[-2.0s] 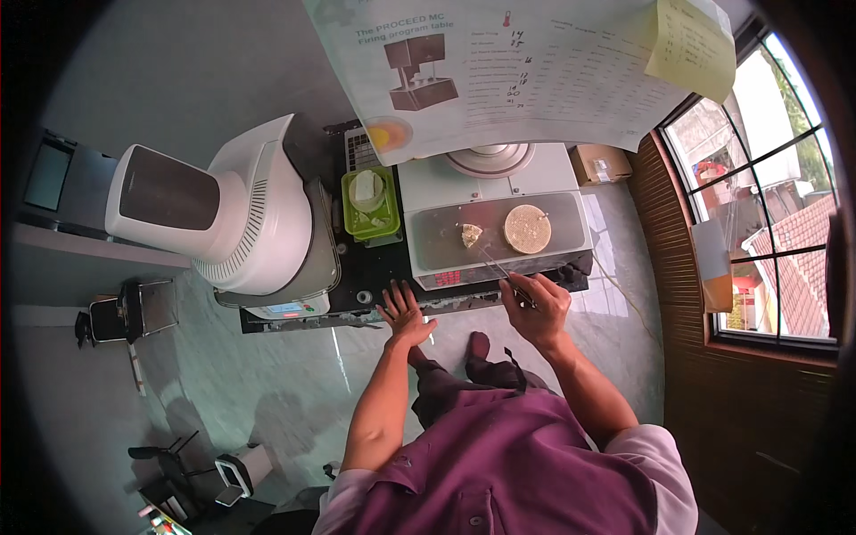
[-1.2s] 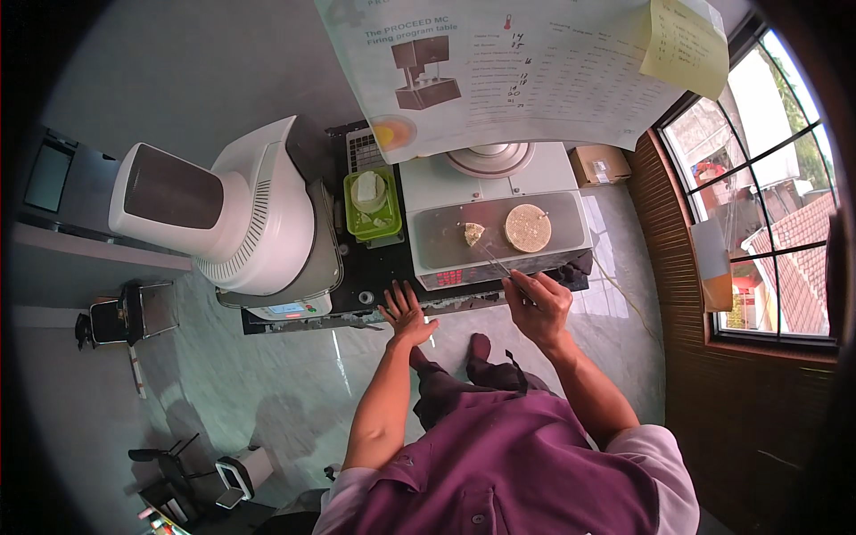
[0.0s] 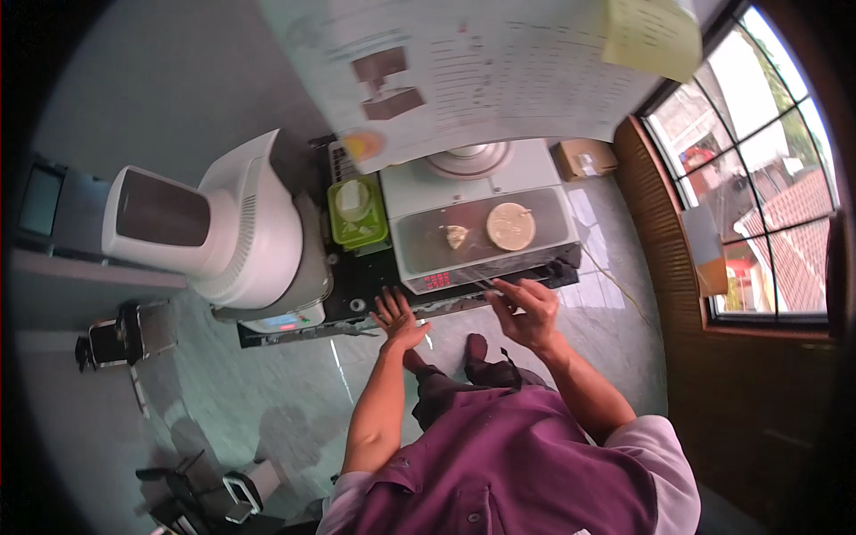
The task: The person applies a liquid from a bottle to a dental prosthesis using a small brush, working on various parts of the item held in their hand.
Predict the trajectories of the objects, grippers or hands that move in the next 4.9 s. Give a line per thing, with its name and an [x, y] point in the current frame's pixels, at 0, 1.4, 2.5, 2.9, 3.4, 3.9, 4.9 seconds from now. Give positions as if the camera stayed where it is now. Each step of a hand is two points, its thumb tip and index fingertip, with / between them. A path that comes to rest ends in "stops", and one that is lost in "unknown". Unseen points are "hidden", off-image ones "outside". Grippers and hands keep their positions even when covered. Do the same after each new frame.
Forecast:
metal tweezers: [487, 288] [523, 282] [494, 295] [520, 304] [511, 301] [502, 299] [520, 310]
right hand: [493, 294]/[496, 283] [521, 295]/[526, 288] [507, 308]/[514, 302] [531, 310]/[535, 308] [514, 302]/[516, 308] [508, 303]/[508, 304] [528, 313]/[527, 322]

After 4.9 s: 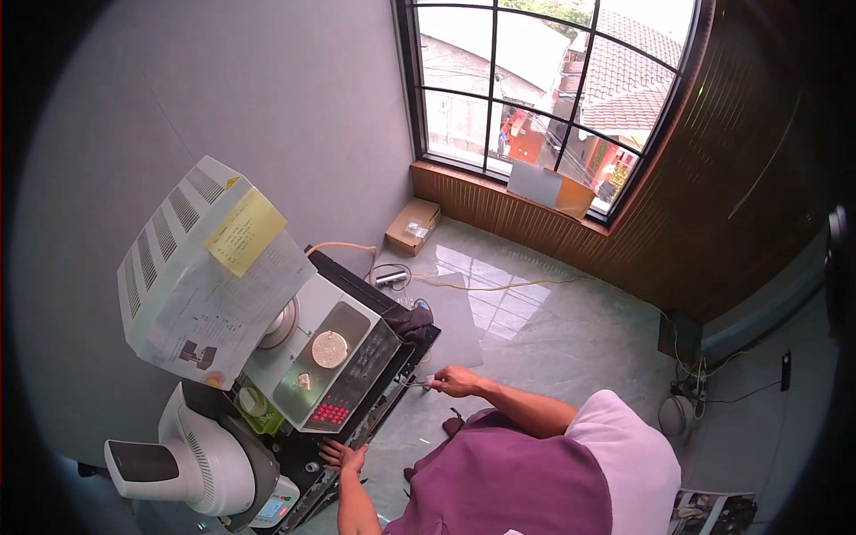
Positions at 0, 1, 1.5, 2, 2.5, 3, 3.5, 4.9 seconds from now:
metal tweezers: [421, 385] [422, 391] [423, 390] [430, 376] [463, 375] [463, 372] [555, 289] [580, 261]
right hand: [426, 383]/[437, 388] [424, 392]/[438, 393] [425, 394]/[436, 392] [434, 376]/[446, 380] [471, 378]/[477, 387] [472, 373]/[477, 382] [559, 288]/[561, 298] [589, 260]/[586, 280]

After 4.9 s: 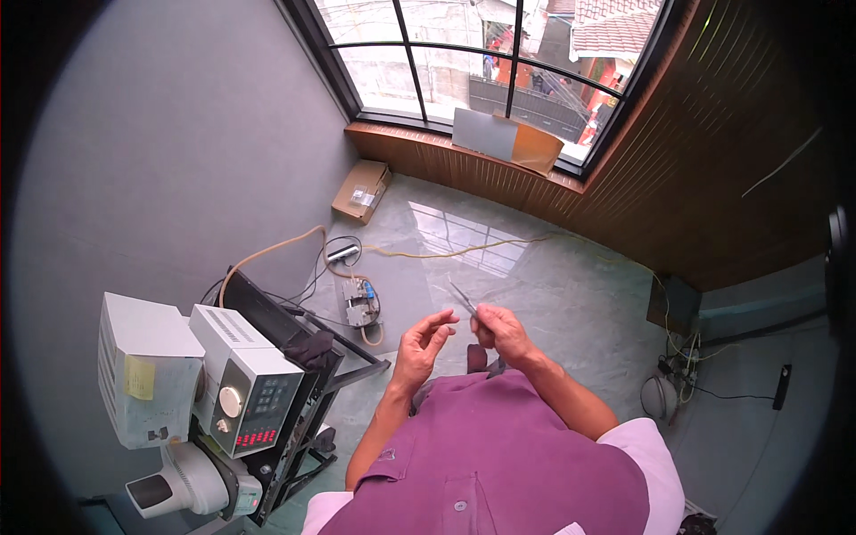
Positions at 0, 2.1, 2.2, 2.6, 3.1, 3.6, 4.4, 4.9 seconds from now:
metal tweezers: [467, 304] [446, 318] [447, 318] [447, 316] [448, 320] [441, 324] stops
left hand: [446, 326]/[452, 313] [449, 324]/[444, 321] [449, 324]/[444, 320] [447, 324]/[445, 318] [447, 326]/[448, 321] [443, 330]/[442, 328] stops
right hand: [480, 304]/[473, 330] [459, 327]/[459, 329] [459, 327]/[459, 328] [459, 324]/[465, 324] [464, 321]/[468, 329] [456, 331]/[461, 332] [455, 334]/[460, 332] [452, 339]/[457, 331]

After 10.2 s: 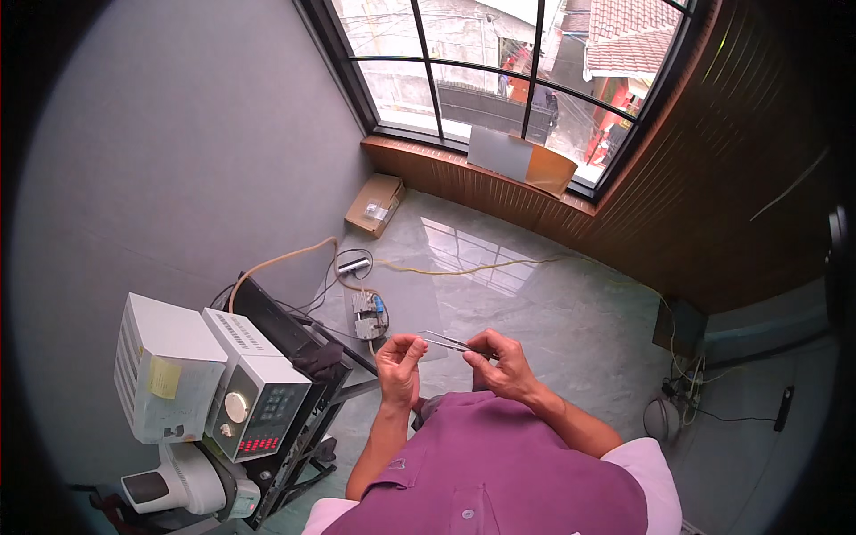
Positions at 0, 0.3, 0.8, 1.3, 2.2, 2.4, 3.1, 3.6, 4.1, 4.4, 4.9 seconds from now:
metal tweezers: [451, 344] [456, 345] [433, 354] [380, 397] [338, 501] [327, 528] outside outside outside outside outside
left hand: [417, 342]/[418, 337] [424, 343]/[423, 335] [396, 368]/[400, 357] [361, 414]/[358, 405] [326, 520]/[320, 512] outside outside outside outside outside outside
right hand: [467, 354]/[469, 349] [469, 354]/[471, 352] [446, 355]/[452, 357] [391, 392]/[400, 391] [343, 501]/[351, 499] [334, 525]/[337, 521] outside outside outside outside outside

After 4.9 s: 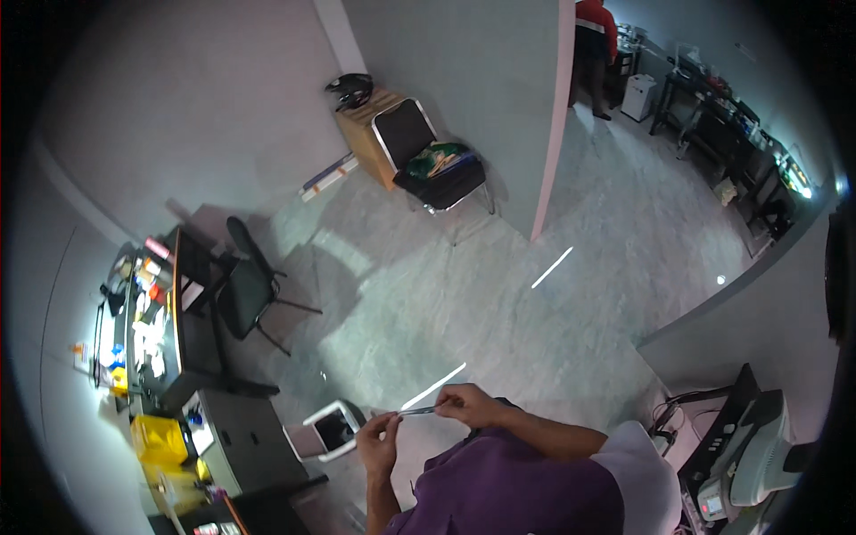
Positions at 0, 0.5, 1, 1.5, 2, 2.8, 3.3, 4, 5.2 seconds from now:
metal tweezers: [421, 411] [350, 336] [299, 267] [265, 267] [236, 248] [178, 311] [165, 310] hidden [164, 301]
left hand: [395, 418]/[395, 415] [333, 350]/[337, 349] [279, 293]/[282, 281] [278, 315]/[280, 314] [303, 384]/[309, 388] [222, 390]/[225, 389] [181, 369]/[181, 370] [184, 383]/[181, 394] [177, 383]/[177, 396]
right hand: [436, 412]/[438, 408] [359, 333]/[361, 330] [312, 268]/[315, 271] [270, 268]/[275, 268] [243, 247]/[246, 245] [184, 306]/[187, 306] [171, 306]/[174, 304] [175, 292]/[176, 290] [163, 292]/[161, 292]

